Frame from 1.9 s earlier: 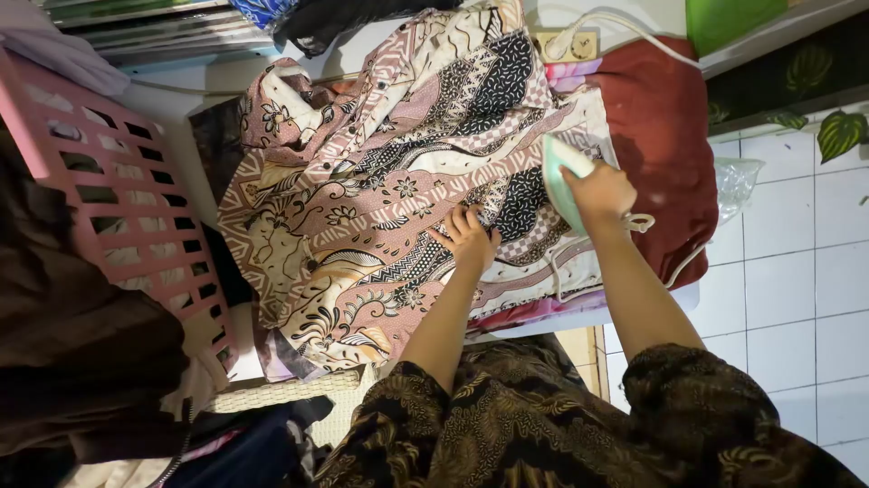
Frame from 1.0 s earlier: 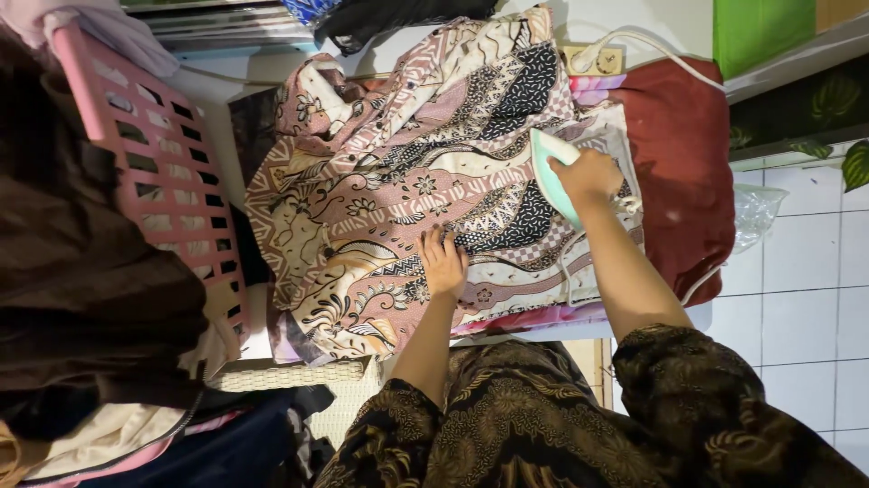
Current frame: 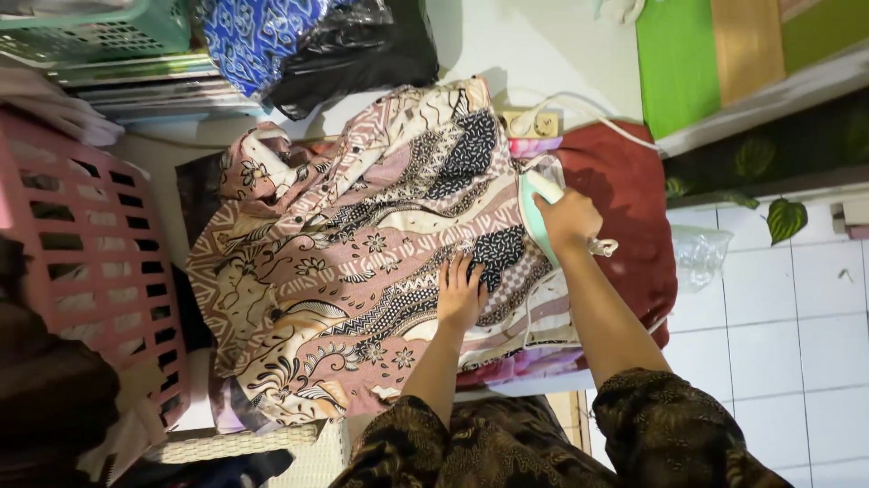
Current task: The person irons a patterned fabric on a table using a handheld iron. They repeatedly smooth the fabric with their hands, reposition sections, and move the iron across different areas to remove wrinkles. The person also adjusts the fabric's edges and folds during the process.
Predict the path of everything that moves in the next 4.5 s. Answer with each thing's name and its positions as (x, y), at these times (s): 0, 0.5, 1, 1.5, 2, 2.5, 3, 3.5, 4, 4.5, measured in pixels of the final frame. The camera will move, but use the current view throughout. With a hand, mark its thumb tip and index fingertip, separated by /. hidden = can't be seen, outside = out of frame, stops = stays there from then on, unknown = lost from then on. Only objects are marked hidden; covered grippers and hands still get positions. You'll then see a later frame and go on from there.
mint green and white iron: (543, 213) (406, 311) (275, 405) (276, 417) (363, 389) (455, 353) (512, 256) (559, 238) (537, 242) (537, 242)
pink, cream and black batik shirt: (387, 251) (387, 251) (387, 251) (387, 251) (387, 251) (387, 251) (387, 251) (387, 251) (387, 251) (361, 242)
left hand: (484, 284)/(480, 263) (398, 328)/(386, 306) (295, 369)/(277, 359) (277, 374)/(246, 374) (384, 357)/(372, 338) (430, 361)/(437, 342) (450, 351)/(451, 335) (437, 345)/(437, 327) (429, 350)/(428, 333) (318, 378)/(293, 391)
right hand: (532, 199)/(561, 205) (443, 290)/(461, 270) (334, 378)/(344, 356) (329, 377)/(345, 357) (387, 361)/(408, 346) (464, 317)/(489, 307) (519, 229)/(531, 217) (548, 233)/(568, 217) (512, 267)/(547, 251) (488, 327)/(472, 303)

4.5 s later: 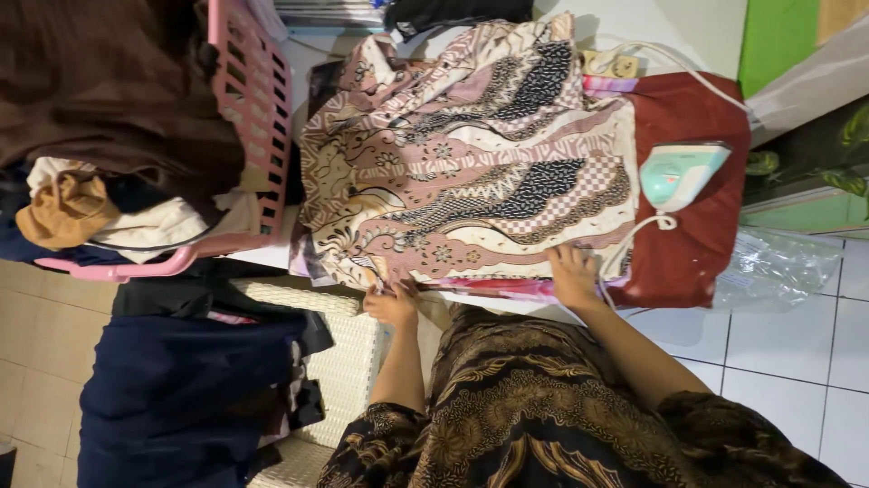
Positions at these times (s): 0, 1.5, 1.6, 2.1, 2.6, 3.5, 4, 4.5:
pink, cream and black batik shirt: (468, 163) (444, 198) (443, 199) (466, 184) (471, 188) (466, 184) (474, 186) (457, 198)
left hand: (392, 281)/(369, 285) (339, 315)/(327, 317) (335, 300)/(319, 299) (358, 277)/(345, 283) (397, 274)/(381, 262) (374, 177)/(373, 183) (327, 172)/(339, 165) (310, 200)/(328, 188)
right hand: (558, 280)/(548, 253) (602, 323)/(591, 295) (605, 322)/(593, 300) (612, 299)/(614, 281) (605, 273)/(640, 258) (518, 158)/(520, 144) (517, 98)/(506, 83) (598, 206)/(598, 204)

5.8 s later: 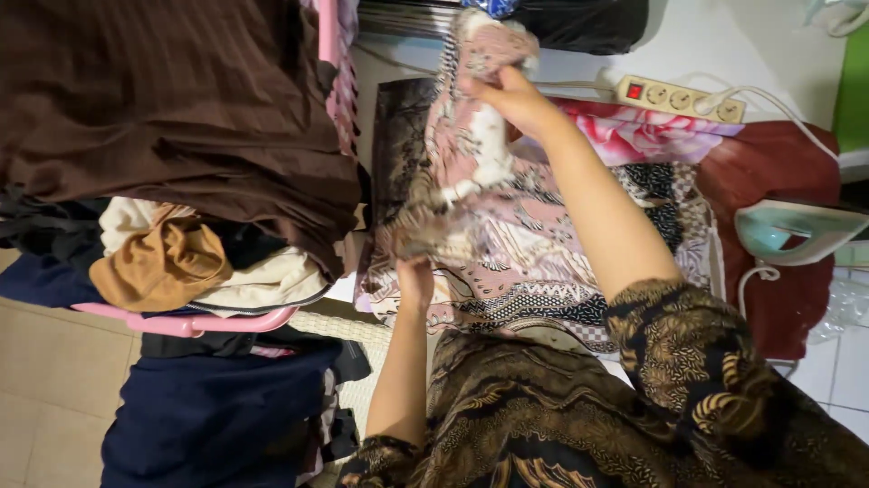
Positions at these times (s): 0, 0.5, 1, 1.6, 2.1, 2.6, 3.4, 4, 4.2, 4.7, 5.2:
pink, cream and black batik shirt: (530, 237) (525, 244) (532, 244) (549, 218) (561, 214) (561, 227) (548, 218) (544, 225) (543, 227) (540, 221) (544, 219)
left hand: (426, 258)/(410, 238) (423, 207)/(412, 198) (485, 162)/(434, 151) (417, 116)/(414, 120) (486, 113)/(460, 102) (541, 178)/(533, 143) (416, 232)/(380, 236) (419, 259)/(402, 243) (396, 239)/(371, 235) (393, 230)/(385, 232) (400, 232)/(384, 231)
right hand: (471, 88)/(477, 83) (633, 210)/(680, 203) (646, 207)/(665, 199) (688, 149)/(711, 132) (721, 131)/(730, 125) (743, 143)/(771, 133) (521, 257)/(510, 234) (479, 223)/(472, 209) (477, 215)/(476, 205) (486, 201)/(490, 200) (474, 226)/(469, 199)

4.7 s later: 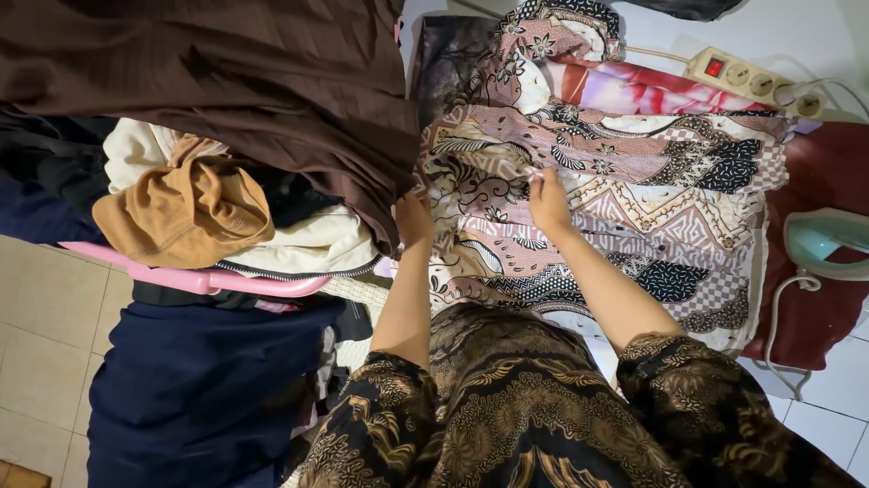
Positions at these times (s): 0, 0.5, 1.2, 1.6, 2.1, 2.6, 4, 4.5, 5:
pink, cream and black batik shirt: (591, 210) (594, 208) (595, 208) (596, 216) (602, 214) (578, 210) (565, 205) (581, 210) (576, 220)
left hand: (427, 195)/(417, 197) (432, 199)/(415, 195) (433, 193)/(411, 166) (445, 194)/(420, 162) (440, 190)/(423, 177) (419, 185)/(403, 183) (443, 193)/(429, 192) (468, 246)/(465, 225) (468, 281)/(461, 271)
right hand: (535, 180)/(538, 179) (517, 204)/(518, 174) (498, 191)/(498, 186) (504, 217)/(501, 213) (532, 192)/(528, 193) (482, 222)/(478, 211) (601, 248)/(616, 213) (600, 274)/(604, 240) (633, 295)/(630, 295)

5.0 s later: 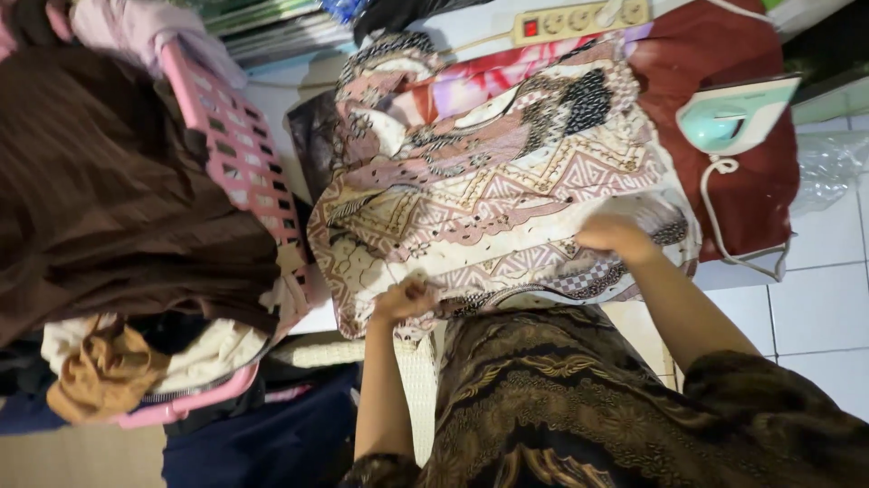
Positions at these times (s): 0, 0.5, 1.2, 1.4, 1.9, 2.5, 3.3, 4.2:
left hand: (429, 299)/(420, 293) (327, 272)/(317, 283) (339, 265)/(329, 259) (375, 243)/(360, 243) (369, 242)/(354, 239) (388, 238)/(366, 237) (385, 238)/(361, 239) (393, 240)/(372, 238)
right hand: (582, 236)/(582, 237) (644, 184)/(684, 161) (663, 178)/(702, 150) (607, 188)/(649, 171) (646, 160)/(659, 162) (608, 134)/(627, 121) (659, 126)/(668, 137) (722, 136)/(777, 148)

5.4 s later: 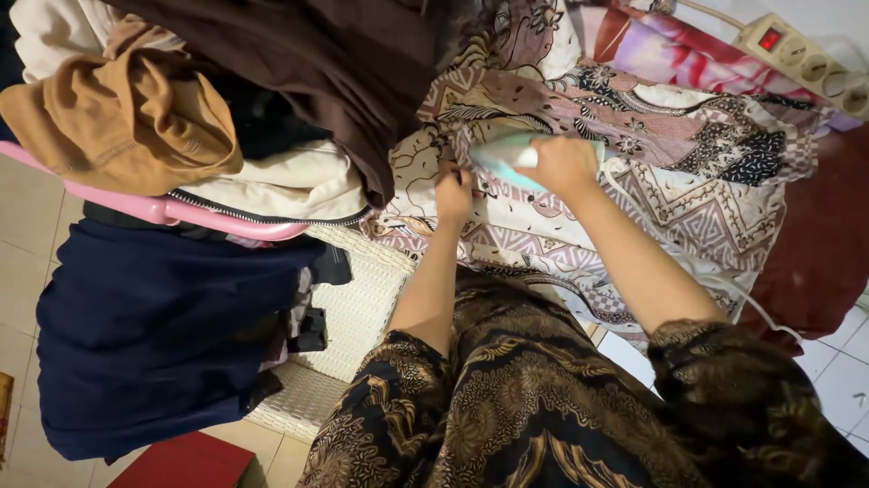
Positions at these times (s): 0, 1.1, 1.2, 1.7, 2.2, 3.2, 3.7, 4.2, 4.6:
mint green and white iron: (527, 160) (520, 147) (524, 142) (516, 139) (505, 153) (524, 150) (495, 115) (511, 125) (528, 144)
pink, cream and black batik shirt: (597, 203) (616, 186) (617, 183) (616, 181) (609, 188) (616, 182) (607, 151) (621, 153) (627, 164)
left hand: (464, 171)/(461, 174) (451, 114)/(435, 112) (452, 119)/(435, 119) (429, 124)/(410, 127) (426, 115)/(413, 120) (488, 168)/(467, 159) (492, 165)/(474, 166) (505, 173)/(488, 168) (514, 181)/(493, 171)
right hand: (514, 172)/(533, 154) (506, 156)/(530, 145) (505, 144)/(531, 139) (499, 151)/(522, 140) (494, 166)/(514, 152) (513, 157)/(535, 142) (478, 119)/(503, 105) (497, 132)/(522, 115) (515, 149)/(540, 135)

